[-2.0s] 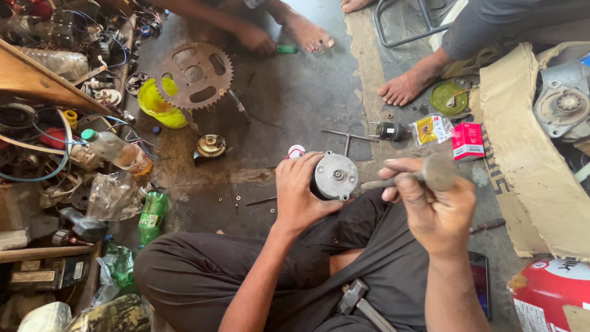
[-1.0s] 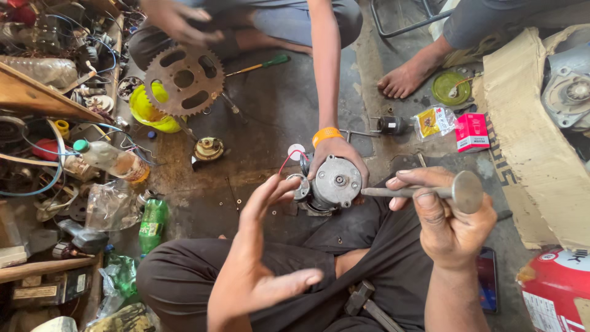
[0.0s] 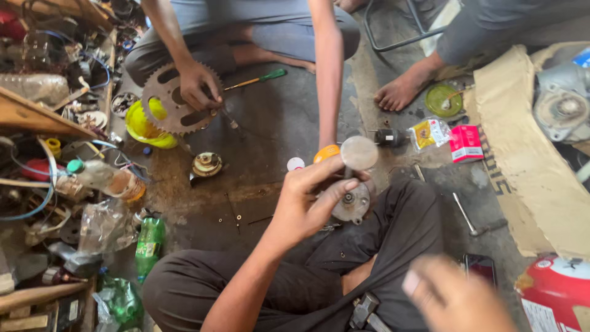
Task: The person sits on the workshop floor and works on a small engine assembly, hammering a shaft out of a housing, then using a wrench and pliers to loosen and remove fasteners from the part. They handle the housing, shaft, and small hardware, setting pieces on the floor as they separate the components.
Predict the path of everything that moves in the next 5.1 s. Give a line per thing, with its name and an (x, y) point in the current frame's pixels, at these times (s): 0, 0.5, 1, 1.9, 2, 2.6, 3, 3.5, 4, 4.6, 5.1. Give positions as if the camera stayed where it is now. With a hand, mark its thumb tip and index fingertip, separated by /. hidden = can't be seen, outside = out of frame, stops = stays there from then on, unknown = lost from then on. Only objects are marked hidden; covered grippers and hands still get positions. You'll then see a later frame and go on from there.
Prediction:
steel punch with round flat head: (356, 160) (376, 170) (382, 161) (375, 162) (366, 165) (388, 170) (376, 185) (193, 116) (215, 204) (259, 218) (243, 225)
hammer: (371, 315) (384, 318) (573, 213) (544, 123) (519, 156) (532, 82) (504, 165) (490, 210) (437, 182) (446, 183) (446, 183)
round metal motor end cap: (350, 200) (350, 200) (350, 200) (350, 200) (350, 200) (350, 200) (350, 200) (311, 200) (272, 82) stops
left hand: (350, 184)/(356, 158) (369, 195)/(375, 172) (382, 183)/(383, 179) (373, 179)/(385, 155) (369, 181)/(384, 155) (380, 190)/(384, 163) (375, 204)/(387, 172) (244, 166)/(270, 149) (222, 208)/(215, 203) (248, 214)/(246, 209) (299, 232)/(293, 199)
right hand: (412, 277)/(417, 256) (397, 331)/(390, 318) (541, 257)/(523, 237) (546, 173)/(526, 173) (535, 187)/(514, 186) (476, 162)/(484, 135) (520, 209)/(520, 187) (490, 227)/(496, 221) (433, 184)/(446, 181) (397, 166)/(404, 148) (323, 228)/(336, 182)

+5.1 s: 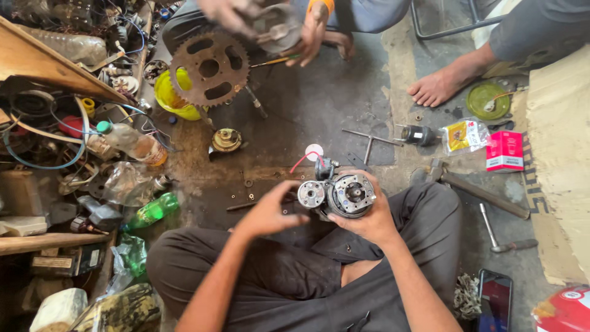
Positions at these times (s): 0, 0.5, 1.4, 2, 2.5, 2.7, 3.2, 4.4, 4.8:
cylindrical motor housing with brush plate: (353, 194) (360, 194) (405, 258) (357, 271) (328, 243) (300, 234) (291, 232) (301, 229) (310, 233)
black solenoid cap with red wire: (324, 169) (324, 169) (334, 258) (292, 242) (264, 250) (252, 253) (251, 237) (264, 247) (266, 235)
left hand: (308, 220)/(306, 186) (326, 211)/(314, 182) (309, 224)/(289, 195) (282, 237)/(301, 230) (271, 267)/(261, 244) (267, 259)/(251, 246) (261, 248)/(252, 225) (280, 247)/(268, 237) (282, 233)/(271, 224)
right hand: (331, 220)/(352, 174) (336, 217)/(356, 171) (392, 303)/(376, 232) (345, 316)/(335, 254) (320, 271)/(315, 226) (293, 253)/(293, 215) (289, 246)/(287, 208) (293, 244)/(295, 207) (301, 256)/(302, 217)

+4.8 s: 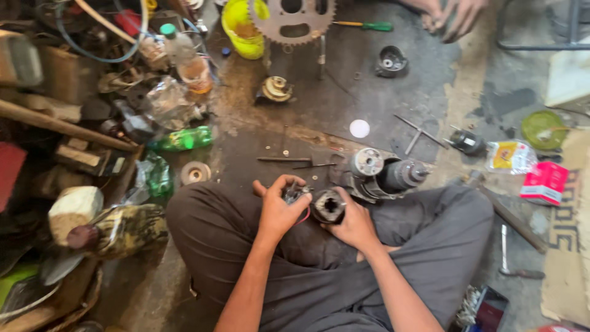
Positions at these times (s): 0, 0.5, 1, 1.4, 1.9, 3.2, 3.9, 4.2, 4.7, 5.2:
black solenoid cap with red wire: (294, 194) (293, 192) (292, 195) (290, 191) (290, 190) (299, 207) (292, 205) (292, 201) (297, 207) (302, 215)
small metal nut: hidden hidden (370, 229) (370, 229) (390, 218) hidden hidden hidden hidden hidden
left hand: (309, 197)/(301, 185) (306, 200)/(302, 186) (307, 197)/(301, 190) (305, 191)/(298, 186) (305, 191)/(298, 186) (312, 215)/(302, 200) (300, 188)/(306, 195) (305, 194)/(306, 191) (299, 160)/(300, 165) (315, 225)/(307, 204)
right hand: (320, 223)/(332, 187) (328, 223)/(338, 185) (378, 235)/(391, 205) (367, 235)/(372, 221) (386, 214)/(390, 213) (469, 205)/(481, 188) (409, 124)/(414, 100) (326, 166)/(326, 150) outside/(227, 299) (306, 180)/(304, 175)

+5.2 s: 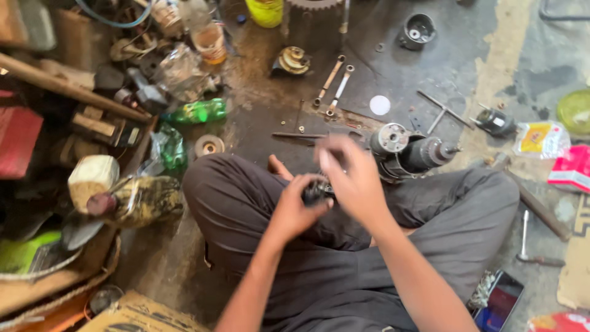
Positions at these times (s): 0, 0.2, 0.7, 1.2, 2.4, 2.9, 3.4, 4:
black solenoid cap with red wire: (317, 192) (315, 205) (312, 203) (318, 203) (313, 203) (319, 208) (321, 214) hidden
silver ring wrench: (340, 89) (340, 89) (324, 106) (359, 210) (362, 216) (342, 217) (340, 218) (339, 209)
left hand: (330, 203)/(323, 181) (330, 212)/(322, 194) (321, 209)/(324, 192) (328, 213)/(325, 184) (322, 212)/(326, 193) (325, 214)/(328, 188) (327, 213)/(329, 191) (319, 209)/(322, 189)
right hand: (324, 156)/(322, 150) (317, 96)/(331, 78) (314, 109)/(319, 95) (362, 220)/(360, 206) (375, 222)/(359, 212) (346, 227)/(339, 214) (341, 231)/(341, 213) (334, 210)/(337, 219)

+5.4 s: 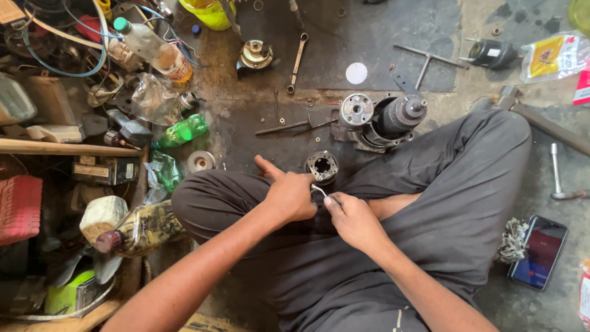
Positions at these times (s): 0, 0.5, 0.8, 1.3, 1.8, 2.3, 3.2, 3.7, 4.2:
black solenoid cap with red wire: hidden (310, 197) (308, 196) (311, 203) (335, 225) (338, 235) (338, 233) (338, 228) (331, 228)
silver ring wrench: (324, 194) (320, 196) (321, 197) (339, 220) (343, 220) (347, 233) (346, 229) stops
left hand: (307, 204)/(308, 187) (310, 207)/(307, 194) (315, 202)/(307, 195) (319, 207)/(313, 196) (345, 229)/(339, 216) (348, 241)/(344, 228) (348, 238)/(343, 225) (351, 231)/(337, 201) (345, 231)/(316, 207)
right hand: (327, 198)/(328, 204) (322, 201)/(326, 215) (325, 199)/(326, 208) (327, 207)/(332, 219) (347, 220)/(364, 242) (346, 235)/(362, 253) (344, 231)/(362, 238) (351, 225)/(364, 242) (347, 232)/(359, 250)

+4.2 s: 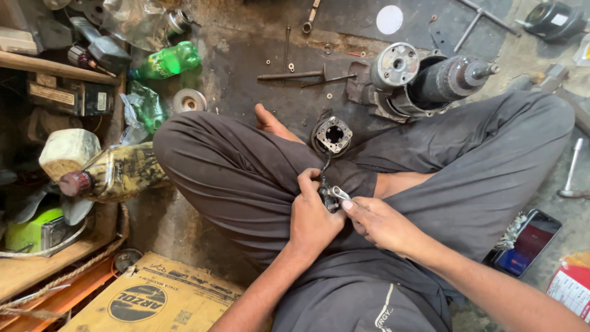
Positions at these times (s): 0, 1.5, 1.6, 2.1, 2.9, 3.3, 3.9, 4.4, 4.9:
black solenoid cap with red wire: (329, 196) (314, 192) (316, 193) (312, 192) (320, 201) (314, 192) (301, 155) (281, 185) (282, 160)
silver ring wrench: (347, 197) (329, 227) (336, 226) (333, 219) (332, 206) (328, 233) (534, 49) (456, 52) (459, 69)
left hand: (344, 202)/(316, 172) (322, 207)/(316, 177) (326, 200)/(317, 178) (324, 199)/(311, 186) (320, 196)/(319, 182) (324, 196)/(318, 182) (317, 158)/(306, 144) (276, 168)/(282, 166) (296, 160)/(293, 153)
right hand: (346, 203)/(355, 222) (328, 202)/(325, 222) (329, 200)/(333, 221) (323, 201)/(327, 221) (324, 215)/(330, 228) (322, 235)/(325, 231) (522, 55)/(538, 37) (462, 46)/(475, 20) (526, 193)/(537, 186)

